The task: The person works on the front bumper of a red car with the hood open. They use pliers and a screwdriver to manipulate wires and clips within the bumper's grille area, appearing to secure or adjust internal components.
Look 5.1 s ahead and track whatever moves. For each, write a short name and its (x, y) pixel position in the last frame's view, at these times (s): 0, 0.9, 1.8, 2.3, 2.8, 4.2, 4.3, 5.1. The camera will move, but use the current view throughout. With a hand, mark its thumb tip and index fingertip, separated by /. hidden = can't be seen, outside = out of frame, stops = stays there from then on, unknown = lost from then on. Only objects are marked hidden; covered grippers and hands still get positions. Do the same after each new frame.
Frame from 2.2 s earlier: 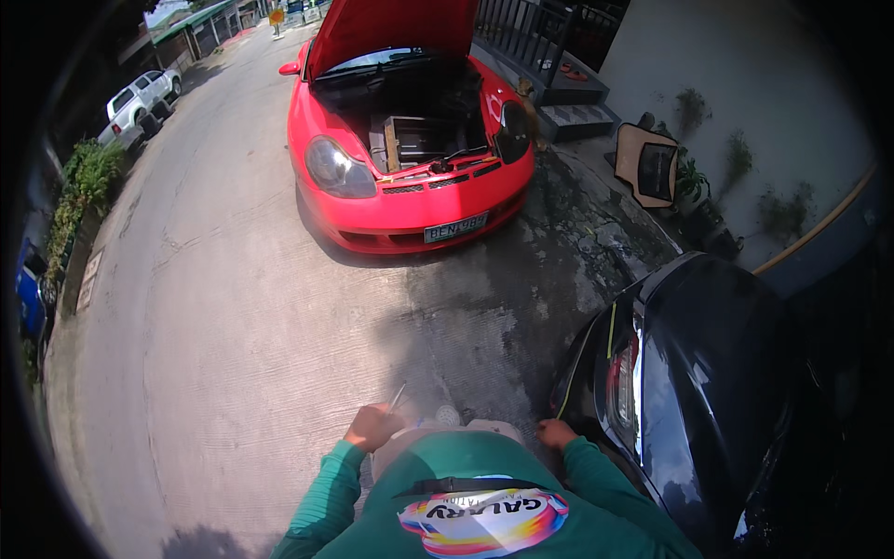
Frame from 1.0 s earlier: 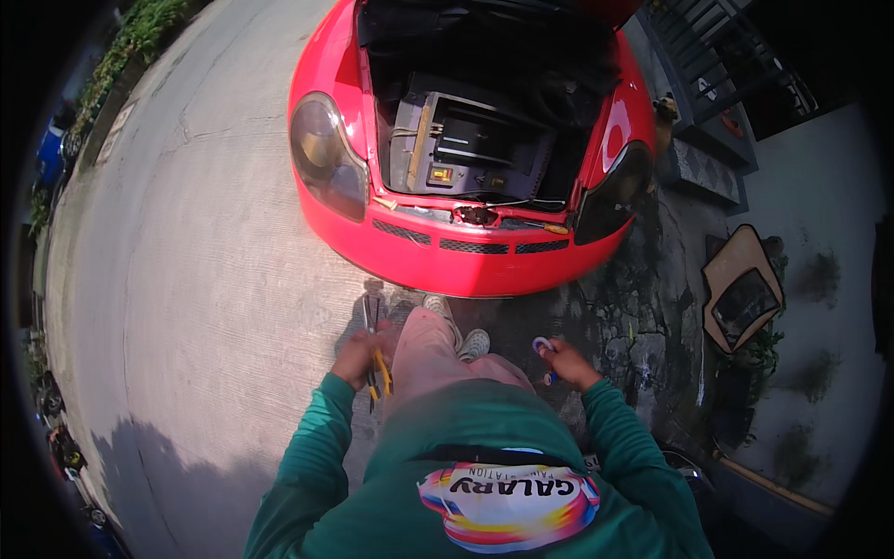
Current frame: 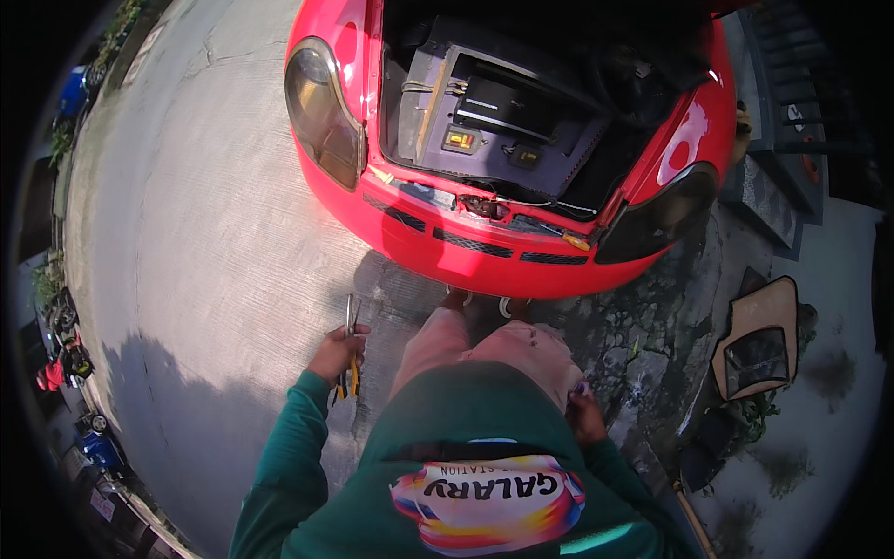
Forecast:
yellow-handled long-nose pliers: (348, 361) (405, 327) (394, 288) (386, 191) (399, 185) stops
black zip ties: (355, 319) (430, 291) (509, 284) (515, 315) (512, 301) (430, 271) (426, 272) (431, 282)
left hand: (360, 341)/(368, 332) (417, 328)/(441, 311) (407, 287)/(419, 281) (406, 194)/(411, 192) (397, 227)/(396, 220) (400, 276)/(404, 276) (400, 277)/(404, 276) (402, 266)/(405, 255)
right hand: (569, 399)/(569, 374) (493, 327)/(489, 311) (543, 268)/(539, 270) (541, 295)/(538, 296) (535, 284)/(532, 285) (404, 259)/(405, 264) (402, 259)/(403, 265) (411, 263)/(413, 268)

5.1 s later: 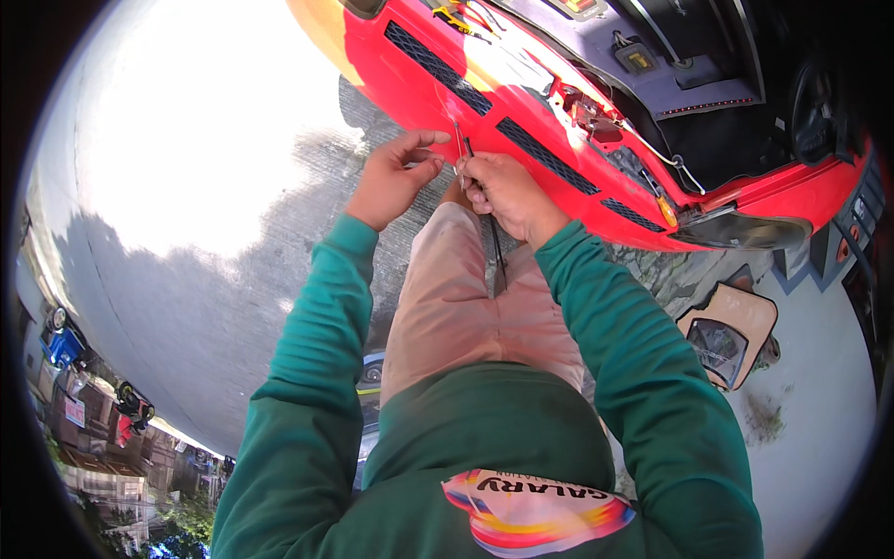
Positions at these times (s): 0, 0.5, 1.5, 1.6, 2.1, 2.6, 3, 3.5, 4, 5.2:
black zip ties: (487, 210) (514, 201) (518, 174) (515, 170) (501, 163) (521, 177) (510, 182) (512, 189) (520, 200) (620, 158)
thin silver wire: (453, 137) (477, 150) (484, 144) (481, 146) (476, 144) (480, 149) (476, 153) (481, 163) (427, 100) hidden
left hand: (443, 167)/(450, 145) (465, 162)/(469, 153) (468, 152)/(470, 150) (466, 152)/(466, 151) (465, 157)/(461, 155) (467, 157)/(470, 155) (463, 160)/(465, 156) (471, 167)/(474, 165) (444, 170)/(447, 168) (571, 91)/(559, 87)
right hand: (460, 166)/(460, 174) (479, 156)/(481, 176) (486, 155)/(483, 158) (489, 157)/(484, 154) (481, 159)/(485, 156) (484, 161)/(493, 153) (478, 164)/(486, 165) (482, 167)/(478, 184) (504, 184)/(494, 192) (613, 145)/(619, 129)

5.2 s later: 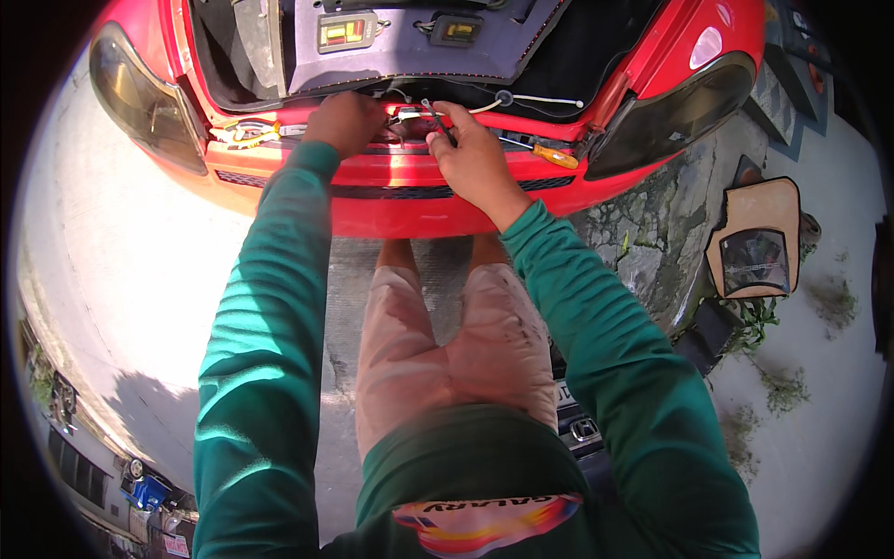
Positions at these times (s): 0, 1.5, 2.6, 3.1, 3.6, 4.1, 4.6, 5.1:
black zip ties: (453, 143) (479, 195) (459, 235) (443, 190) (444, 193) (443, 176) (451, 186) (427, 166)
metal hood latch with white cable: (400, 119) (407, 140) (405, 141) (398, 138) (401, 140) (412, 138) stops
left hand: (379, 116)/(374, 118) (392, 154)/(391, 147) (394, 152)/(391, 143) (393, 153)/(392, 142) (397, 148)/(397, 142) stops
right hand: (431, 138)/(437, 116) (456, 167)/(443, 166) (434, 180)/(430, 171) (428, 189)/(423, 186) (436, 184)/(423, 171) (430, 184)/(422, 170) (416, 188)/(416, 177) (421, 176)/(411, 158)

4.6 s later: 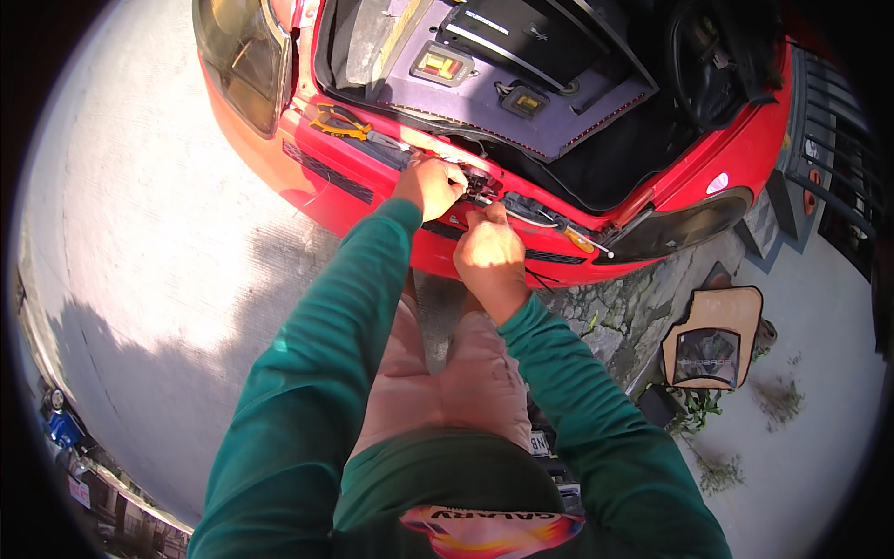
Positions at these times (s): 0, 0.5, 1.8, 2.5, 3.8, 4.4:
black zip ties: (500, 242) (482, 218) (476, 213) (489, 249) (504, 245) (500, 223)
right hand: (471, 234)/(472, 224) (474, 225)/(469, 206) (472, 214)/(474, 203) (470, 214)/(471, 200) (475, 213)/(468, 209) (488, 226)/(494, 238)

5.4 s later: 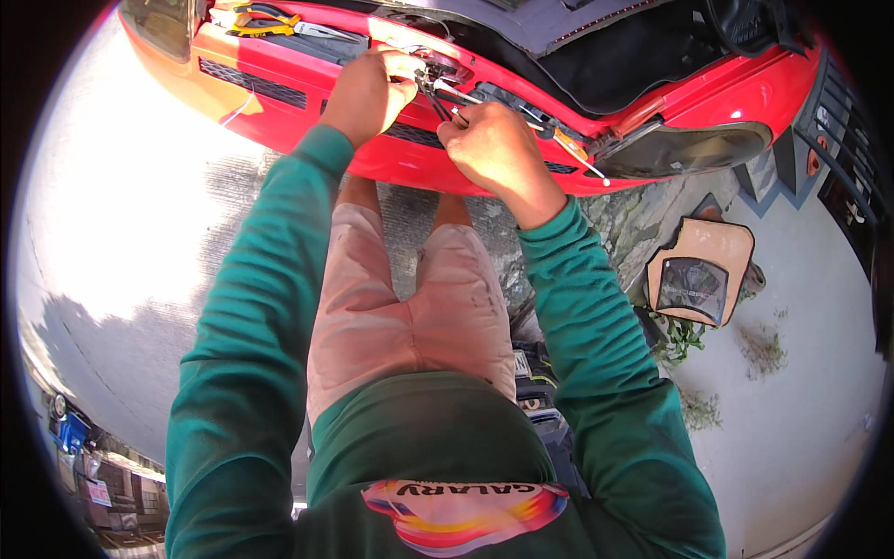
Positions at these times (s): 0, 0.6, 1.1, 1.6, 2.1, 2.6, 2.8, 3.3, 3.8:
black zip ties: (450, 117) (444, 112) (450, 115) (448, 116) (445, 112) (443, 105) (440, 96) (432, 77) (430, 93)
left hand: (410, 84)/(418, 68) (412, 83)/(417, 70) (411, 83)/(419, 72) (410, 81)/(419, 74) (411, 70)/(415, 62) (408, 73)/(407, 73) (405, 76)/(403, 75) (402, 78)/(400, 84) (405, 84)/(402, 87)
right hand: (448, 129)/(463, 144) (446, 125)/(459, 139) (445, 126)/(460, 139) (443, 126)/(458, 136) (434, 123)/(441, 128) (437, 119)/(454, 125) (435, 100)/(448, 87) (440, 76)/(428, 66) (435, 84)/(420, 71)

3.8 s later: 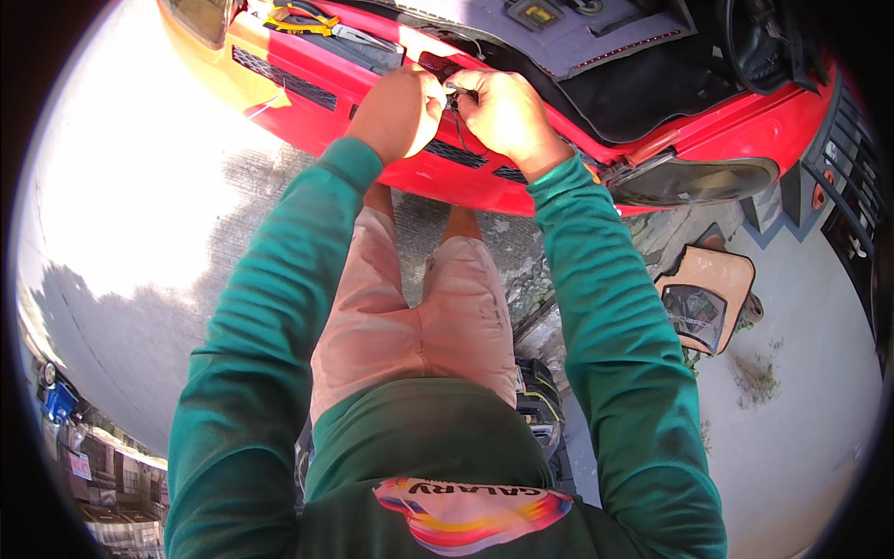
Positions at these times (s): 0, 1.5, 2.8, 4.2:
black zip ties: (458, 109) (464, 94) (446, 113) (453, 129)
left hand: (434, 98)/(431, 101) (420, 92)/(425, 81) (424, 144)/(428, 131) (441, 157)/(444, 129)
right hand: (463, 101)/(450, 86) (466, 97)/(455, 86) (477, 99)/(459, 79) (456, 153)/(450, 151)

